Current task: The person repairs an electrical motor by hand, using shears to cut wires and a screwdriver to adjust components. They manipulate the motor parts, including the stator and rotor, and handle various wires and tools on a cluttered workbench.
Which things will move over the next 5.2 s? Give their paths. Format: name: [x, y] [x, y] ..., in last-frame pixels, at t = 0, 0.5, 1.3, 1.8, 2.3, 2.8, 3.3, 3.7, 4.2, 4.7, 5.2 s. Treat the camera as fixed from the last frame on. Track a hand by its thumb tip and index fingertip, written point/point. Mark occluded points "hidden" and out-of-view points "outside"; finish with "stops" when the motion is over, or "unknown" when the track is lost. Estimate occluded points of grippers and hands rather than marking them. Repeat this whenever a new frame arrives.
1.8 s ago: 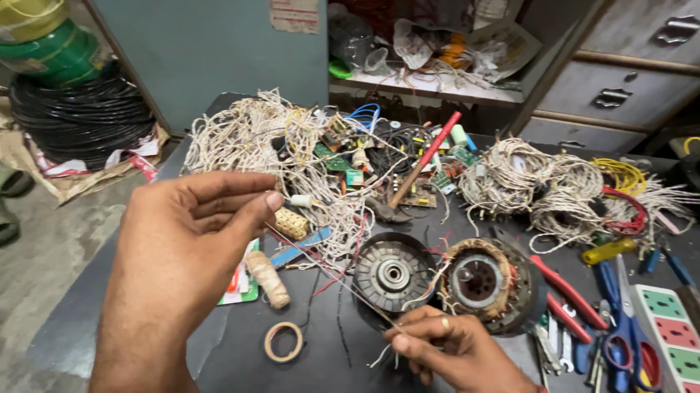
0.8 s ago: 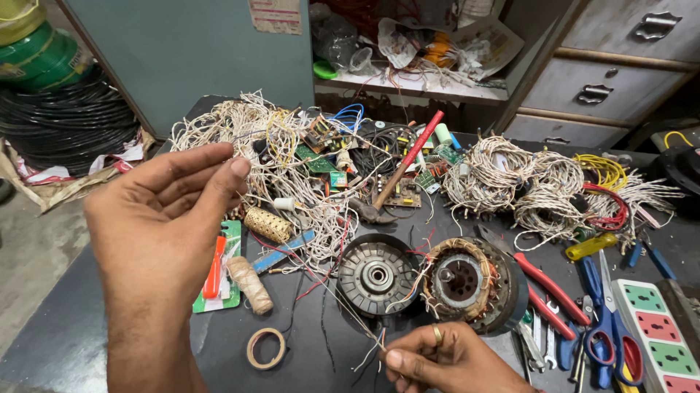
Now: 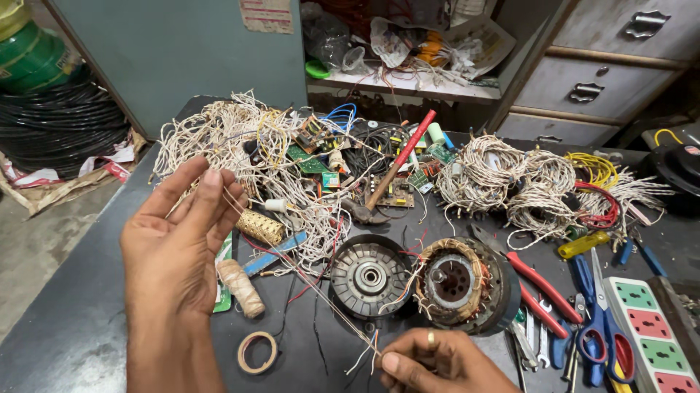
piece of thin beige string: [303, 275] [329, 280] [410, 279] [449, 267] [491, 253] [513, 262] [490, 254] [445, 236] [464, 236] [551, 292] [549, 297]
left hand: [212, 177]/[204, 162] [227, 189]/[221, 180] [279, 201]/[274, 196] [541, 287]/[523, 272] [481, 225]/[481, 230] [512, 253]/[521, 250] [474, 224]/[475, 222] [358, 187]/[364, 184] [375, 192]/[383, 182] [540, 271]/[530, 213] [552, 284]/[535, 222]
right hand: [389, 362]/[384, 371] [418, 359]/[419, 363] [520, 338]/[521, 331] [548, 344]/[530, 279] [528, 288]/[509, 283] [535, 286]/[509, 282] [520, 284]/[505, 285] [540, 282]/[528, 299] [564, 269]/[548, 259] [570, 308]/[559, 275] [576, 296]/[574, 265]

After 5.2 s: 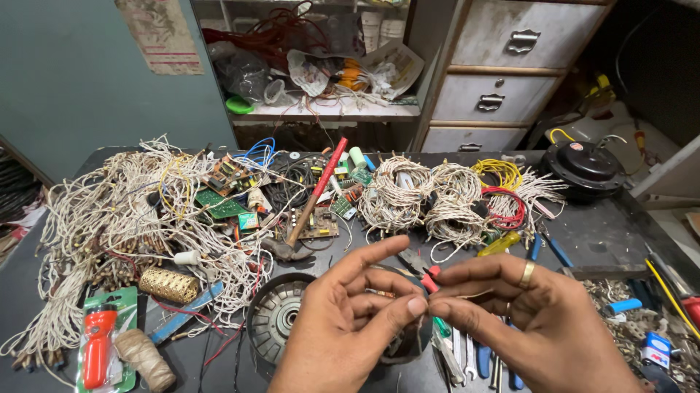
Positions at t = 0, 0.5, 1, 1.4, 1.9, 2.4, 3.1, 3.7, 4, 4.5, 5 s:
piece of thin beige string: [424, 317] [434, 309] [343, 258] [410, 310] [425, 291] [413, 275] [406, 262] [392, 254] [403, 266] [417, 292] [403, 293]
blue-handled scissors: [512, 360] [512, 360] [512, 360] [512, 360] [512, 360] [521, 324] [541, 298] [443, 306] [426, 330] [420, 331] [410, 333]
left hand: [417, 307]/[406, 245] [345, 259]/[340, 222] [215, 240]/[214, 217] [394, 322]/[372, 266] [412, 305]/[417, 300] [394, 278]/[397, 277] [391, 274]/[394, 275] [377, 265]/[373, 271] [387, 272]/[383, 275] [411, 298]/[395, 295] [393, 294]/[381, 296]
right hand: [449, 311]/[450, 279] [481, 298]/[473, 269] [466, 289]/[454, 281] [438, 323]/[428, 311] [450, 296]/[443, 289] [511, 324]/[523, 324] [529, 310]/[543, 278] [458, 363]/[426, 331] [432, 357]/[411, 350] [415, 380]/[405, 346] [406, 376]/[390, 354]

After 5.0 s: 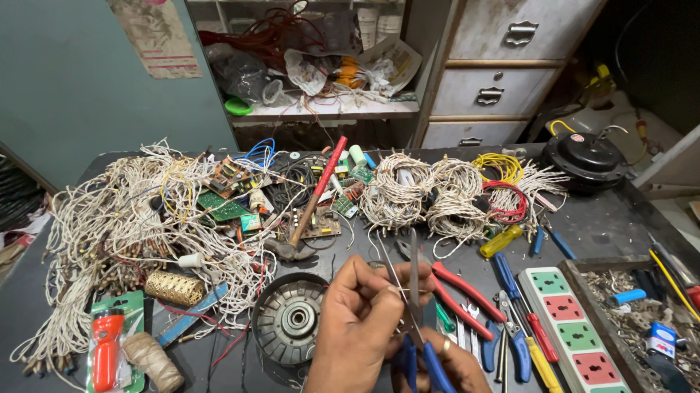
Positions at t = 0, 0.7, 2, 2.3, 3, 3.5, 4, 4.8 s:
piece of thin beige string: [406, 290] [398, 294] [402, 300] [402, 301] [410, 293] [415, 289] [417, 287] [423, 282]
blue-handled scissors: [415, 330] [414, 332] [416, 334] [420, 337] [426, 329] [429, 329] [432, 327] [443, 318]
left hand: [396, 292]/[384, 295] [390, 300]/[384, 300] [394, 305]/[389, 306] [395, 307]/[389, 306] [403, 300]/[397, 302] [402, 298]/[396, 293] [401, 299]/[406, 285] [412, 289]/[411, 283]
right hand: [411, 373]/[395, 351] [406, 374]/[392, 362] [414, 376]/[405, 371] [416, 392]/[407, 371] [441, 369]/[412, 366] [443, 378]/[412, 367] [452, 365]/[416, 364] [492, 370]/[423, 348]

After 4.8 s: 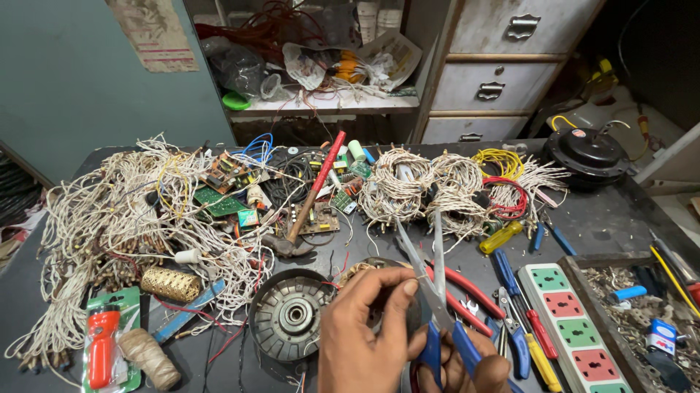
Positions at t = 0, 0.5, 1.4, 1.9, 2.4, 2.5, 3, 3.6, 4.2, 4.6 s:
piece of thin beige string: [420, 277] [417, 274] [385, 295] [407, 295] [428, 294] [433, 295] [433, 303] [417, 263] [421, 263] [400, 275]
blue-handled scissors: [441, 313] [440, 312] [493, 285] [492, 307] [481, 315] stops
left hand: [409, 285]/[408, 278] [399, 278]/[401, 270] [377, 278]/[377, 267] [393, 286]/[402, 275] [419, 306]/[426, 295] [422, 307]/[427, 296] [426, 312]/[430, 304] [336, 307]/[340, 308] [317, 297]/[323, 293] [290, 269]/[306, 268]
right hand: [490, 366]/[421, 343] [482, 366]/[428, 336] [486, 318]/[463, 297] [497, 341]/[513, 291] [446, 308]/[434, 289] [450, 301]/[446, 286] [444, 323]/[430, 296] [513, 224]/[501, 221] [532, 221]/[525, 222] [486, 247]/[477, 246]

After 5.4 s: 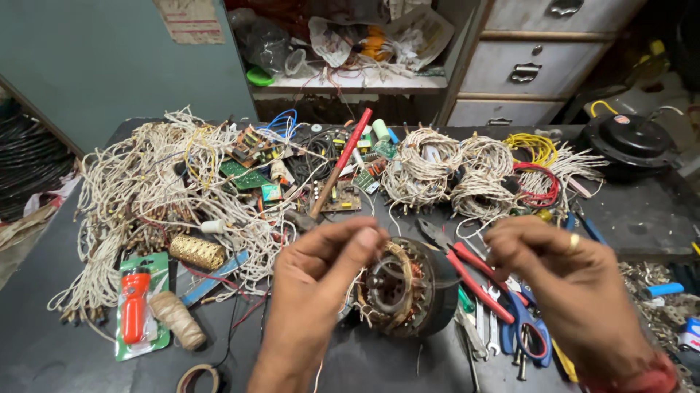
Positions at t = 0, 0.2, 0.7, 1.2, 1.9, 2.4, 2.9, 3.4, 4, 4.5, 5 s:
piece of thin beige string: [432, 251] [443, 277] [445, 258] [446, 257] [474, 265] [436, 253] [437, 265] [418, 261] [411, 259] stops
left hand: [366, 241]/[372, 226] [417, 265]/[425, 251] [432, 276]/[438, 257] [441, 280]/[446, 256] [447, 287]/[451, 282] [388, 280]/[398, 267] [398, 293]/[402, 290] [380, 280]/[385, 276] [367, 253]/[369, 267] [363, 251]/[368, 260] [358, 252]/[363, 253]
right hand: [505, 248]/[493, 242] [471, 274]/[461, 258] [466, 274]/[453, 250] [464, 271]/[457, 252] [514, 235]/[500, 232] [506, 234]/[494, 225] [501, 234]/[486, 229] [478, 255]/[463, 243] [471, 272]/[456, 254] [463, 277]/[455, 275] [467, 271]/[453, 262]

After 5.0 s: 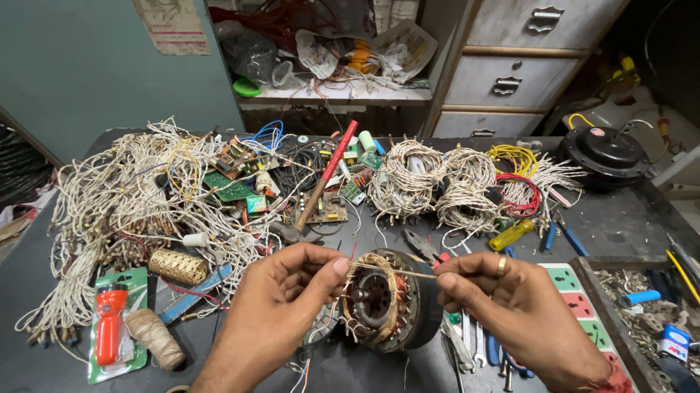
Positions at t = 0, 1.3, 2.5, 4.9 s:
piece of thin beige string: [394, 272] [378, 303] [356, 308] [347, 309]
left hand: [341, 268]/[347, 269] [362, 312]/[366, 304] [343, 300]/[336, 294] [342, 318]/[336, 316]
right hand: [450, 285]/[437, 276] [410, 331]/[403, 273] [393, 329]/[388, 309] unknown

